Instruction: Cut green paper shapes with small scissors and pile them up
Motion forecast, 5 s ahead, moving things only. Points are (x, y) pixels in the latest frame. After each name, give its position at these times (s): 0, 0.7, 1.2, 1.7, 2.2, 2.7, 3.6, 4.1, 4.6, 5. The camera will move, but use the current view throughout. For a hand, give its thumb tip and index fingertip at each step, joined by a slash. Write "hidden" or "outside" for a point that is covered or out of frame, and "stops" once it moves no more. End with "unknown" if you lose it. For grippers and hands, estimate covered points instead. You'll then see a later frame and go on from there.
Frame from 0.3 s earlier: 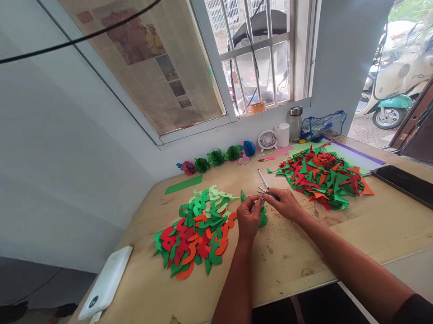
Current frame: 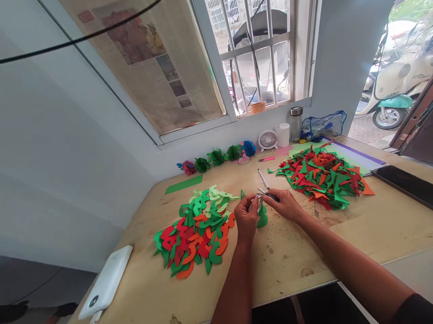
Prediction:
small scissors: (267, 194) (265, 196) (266, 194) (267, 193) (265, 197) (265, 197) (267, 191) (276, 181) (280, 180) (268, 192)
thin white tape roll: (259, 204) (259, 204) (261, 204) (257, 204) (257, 205) (258, 205) (258, 205) (263, 196) hidden hidden
right hand: (262, 198)/(272, 205) (262, 199)/(271, 207) (263, 196)/(273, 205) (262, 198)/(274, 205) (261, 199)/(271, 207) (262, 199)/(272, 207) (263, 195)/(274, 205) (271, 185)/(278, 192) (275, 183)/(281, 188) (264, 196)/(272, 198)

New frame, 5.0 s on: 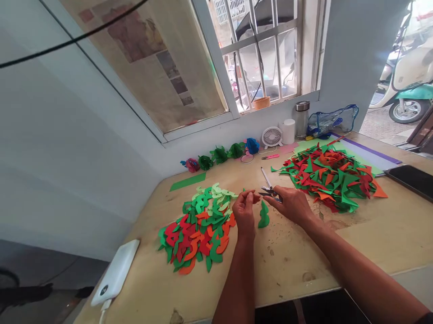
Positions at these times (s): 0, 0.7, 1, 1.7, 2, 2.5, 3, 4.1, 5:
small scissors: (270, 193) (267, 200) (267, 201) (267, 201) (267, 203) (266, 203) (274, 195) hidden (289, 193)
left hand: (251, 193)/(254, 191) (255, 199)/(257, 196) (255, 200)/(257, 198) (255, 201)/(253, 190) (256, 202)/(255, 191) (253, 199)/(248, 189) (251, 199)/(245, 188) (255, 199)/(248, 189) (261, 201)/(256, 189)
right hand: (265, 197)/(274, 199) (262, 205)/(272, 205) (262, 206)/(271, 206) (263, 206)/(272, 206) (263, 207)/(272, 207) (263, 207)/(273, 207) (269, 198)/(278, 201) (273, 194)/(272, 198) (266, 197)/(268, 201)

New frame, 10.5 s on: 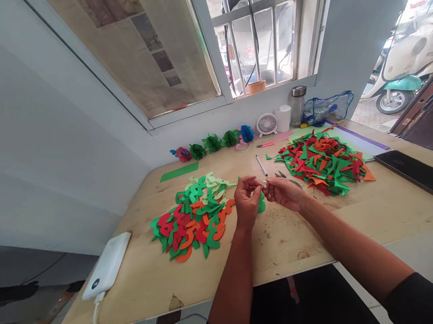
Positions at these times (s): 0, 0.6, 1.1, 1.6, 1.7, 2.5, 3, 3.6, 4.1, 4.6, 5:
right hand: (265, 181)/(265, 185) (265, 183)/(266, 187) (265, 183)/(266, 188) (265, 185)/(267, 188) (265, 185)/(267, 188) (266, 184)/(269, 188) (269, 176)/(270, 182) (265, 183)/(264, 176) (264, 183)/(264, 178) (264, 184)/(263, 177) (267, 180)/(267, 170)

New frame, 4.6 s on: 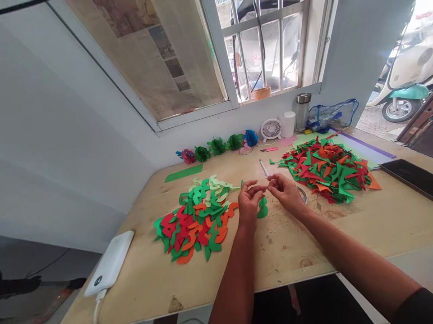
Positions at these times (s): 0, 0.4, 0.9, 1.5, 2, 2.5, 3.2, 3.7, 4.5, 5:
green paper cutout: (262, 207) (262, 207) (262, 199) (264, 189) (269, 193) (261, 201) (262, 195) (262, 195) (263, 198) (260, 196)
left hand: (263, 192)/(257, 183) (260, 193)/(254, 182) (260, 203)/(260, 187) (262, 195)/(258, 184) (267, 195)/(260, 181) (265, 191)/(255, 180) (265, 193)/(264, 179) (267, 194)/(266, 179) (273, 191)/(264, 183) (268, 192)/(260, 182)
right hand: (267, 188)/(267, 181) (270, 184)/(271, 175) (271, 183)/(271, 175) (269, 185)/(273, 171) (271, 183)/(274, 168) (267, 188)/(269, 171) (267, 188)/(269, 170) (267, 187)/(269, 169) (269, 185)/(272, 170) (270, 183)/(273, 168)

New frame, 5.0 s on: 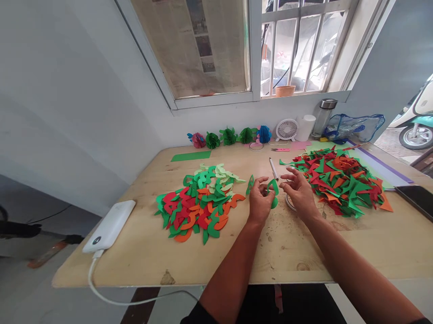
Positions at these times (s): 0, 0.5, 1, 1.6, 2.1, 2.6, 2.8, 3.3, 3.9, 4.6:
right hand: (281, 183)/(285, 169) (278, 185)/(279, 173) (278, 184)/(280, 172) (278, 183)/(280, 172) (278, 183)/(280, 172) (277, 185)/(278, 175) stops

